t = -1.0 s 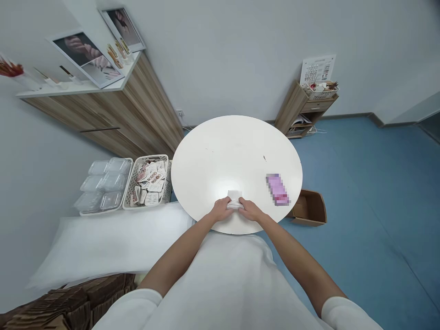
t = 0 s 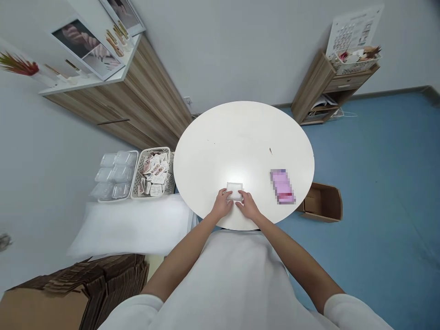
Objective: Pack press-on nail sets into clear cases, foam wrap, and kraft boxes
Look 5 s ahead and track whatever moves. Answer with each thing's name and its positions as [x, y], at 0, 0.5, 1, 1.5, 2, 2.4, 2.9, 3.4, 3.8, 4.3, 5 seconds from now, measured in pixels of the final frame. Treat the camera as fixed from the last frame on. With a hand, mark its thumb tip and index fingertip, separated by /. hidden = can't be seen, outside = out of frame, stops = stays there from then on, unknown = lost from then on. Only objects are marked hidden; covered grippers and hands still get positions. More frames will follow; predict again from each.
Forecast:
white foam-wrapped nail case: [234, 192] [235, 191] [204, 172] [190, 163] stops
kraft cardboard mailer box: [41, 313] [41, 313] [41, 313] [41, 313] [41, 313] [41, 313] [41, 313] [41, 313] outside outside outside
left hand: [231, 202]/[232, 193] [229, 198]/[227, 189] [199, 183]/[196, 174] [186, 174]/[183, 165] [186, 175]/[183, 165] [187, 178]/[182, 171] [193, 221]/[193, 216] [118, 313]/[116, 303] outside outside outside
right hand: [237, 204]/[239, 192] [237, 197]/[239, 189] [201, 179]/[207, 168] [185, 171]/[193, 161] [182, 171]/[190, 159] [194, 182]/[202, 170] [206, 206]/[206, 203] [149, 258]/[145, 254] [68, 307]/[63, 302] outside/[33, 329] outside

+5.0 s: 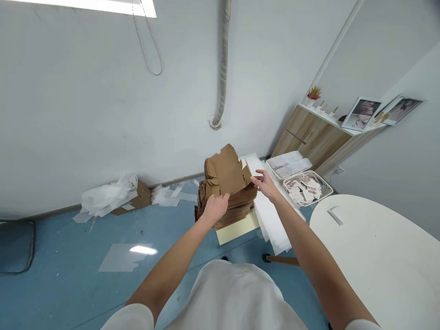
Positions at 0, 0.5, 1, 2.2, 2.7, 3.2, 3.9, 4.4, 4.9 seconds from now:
kraft cardboard mailer box: [227, 172] [234, 171] [315, 185] [377, 288] [371, 283] [368, 282] [365, 282] [369, 283] [362, 280]
left hand: [226, 200]/[228, 198] [236, 202]/[228, 188] [292, 207]/[283, 197] [352, 272]/[352, 256] [339, 276]/[342, 279] [338, 271]/[338, 277] [348, 283]/[372, 275] [349, 289]/[370, 274] [352, 275]/[339, 245]
right hand: [252, 177]/[255, 173] [261, 169]/[258, 165] [384, 229]/[378, 232] outside [403, 320]/[402, 309] [394, 305]/[394, 294] [406, 325]/[386, 299] [383, 314]/[397, 299] [362, 309]/[380, 285]

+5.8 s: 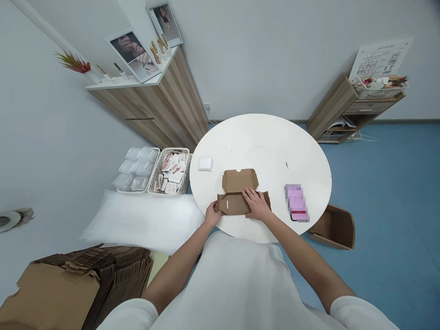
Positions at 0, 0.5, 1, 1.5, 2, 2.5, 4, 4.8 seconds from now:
kraft cardboard mailer box: [239, 194] [240, 194] [240, 195] [239, 195] [239, 191] [248, 190] [254, 191] [257, 187]
left hand: [222, 212]/[220, 202] [231, 207]/[225, 201] [226, 205]/[224, 202] [225, 204]/[225, 202] [236, 212]/[231, 192] [245, 215]/[243, 190] [253, 216]/[246, 191] [245, 206]/[242, 194]
right hand: [246, 216]/[242, 193] [246, 216]/[241, 194] [246, 223]/[241, 195] [247, 219]/[240, 195] [248, 214]/[241, 191] [272, 207]/[282, 192] [270, 205]/[271, 202] [269, 203]/[273, 198]

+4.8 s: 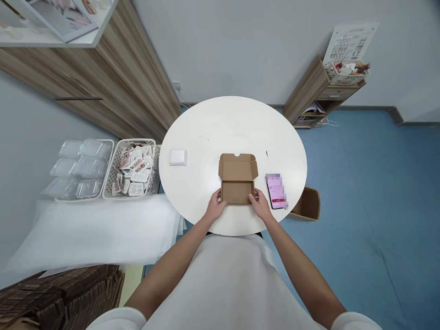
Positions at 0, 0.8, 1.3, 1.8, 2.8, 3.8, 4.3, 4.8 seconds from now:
white foam-wrapped nail case: [178, 157] [178, 157] [178, 157] [179, 159] [234, 191] [235, 188] stops
left hand: [226, 201]/[222, 189] [208, 202]/[200, 192] [167, 166]/[162, 164] [173, 162]/[174, 157] [228, 196]/[226, 187] [219, 198]/[219, 189] [223, 199]/[228, 185] [211, 175]/[213, 176]
right hand: [251, 196]/[254, 189] [242, 197]/[245, 184] [188, 167]/[193, 164] [185, 160]/[189, 158] [241, 197]/[244, 192] [254, 197]/[255, 190] [253, 192]/[252, 183] [263, 166]/[259, 168]

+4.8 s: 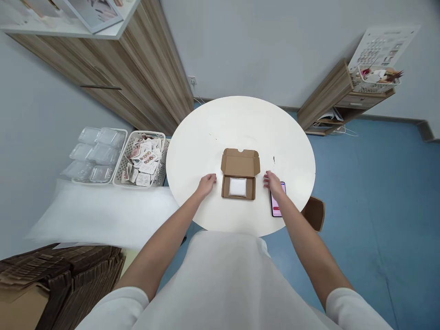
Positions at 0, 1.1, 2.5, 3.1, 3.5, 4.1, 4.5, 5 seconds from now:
kraft cardboard mailer box: [239, 176] [239, 184] [238, 193] [239, 194] [242, 195] [242, 185] stops
left hand: [215, 175]/[217, 176] [214, 166]/[224, 169] [224, 201]/[217, 195] [223, 207]/[225, 195] [230, 204]/[227, 189] [228, 186]/[225, 179] [227, 188]/[224, 177] [229, 191]/[227, 181]
right hand: [268, 172]/[265, 173] [261, 185]/[256, 170] [254, 199]/[257, 194] [256, 208]/[254, 197] [262, 202]/[259, 190] [261, 183]/[257, 182] [260, 183]/[256, 176] [261, 188]/[257, 181]

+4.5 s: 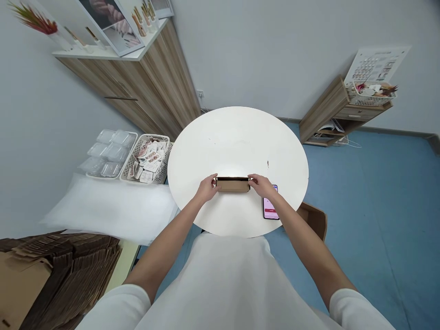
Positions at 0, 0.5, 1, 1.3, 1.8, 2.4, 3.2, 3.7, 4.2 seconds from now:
kraft cardboard mailer box: [232, 185] [234, 186] [234, 192] [234, 194] [233, 200] [233, 200] [332, 229] [303, 221] [303, 221]
left hand: [219, 187]/[218, 176] [221, 188]/[220, 180] [219, 194]/[219, 187] [219, 197]/[220, 189] [220, 203]/[216, 195] [220, 198]/[221, 193] [323, 221]/[314, 209] [363, 241]/[352, 223] [254, 206]/[251, 197]
right hand: [250, 182]/[248, 177] [251, 187]/[248, 181] [252, 195]/[250, 187] [252, 197]/[250, 188] [246, 209]/[249, 201] [246, 208]/[250, 202] [348, 250]/[347, 245] [368, 259]/[372, 256] [286, 214]/[282, 208]

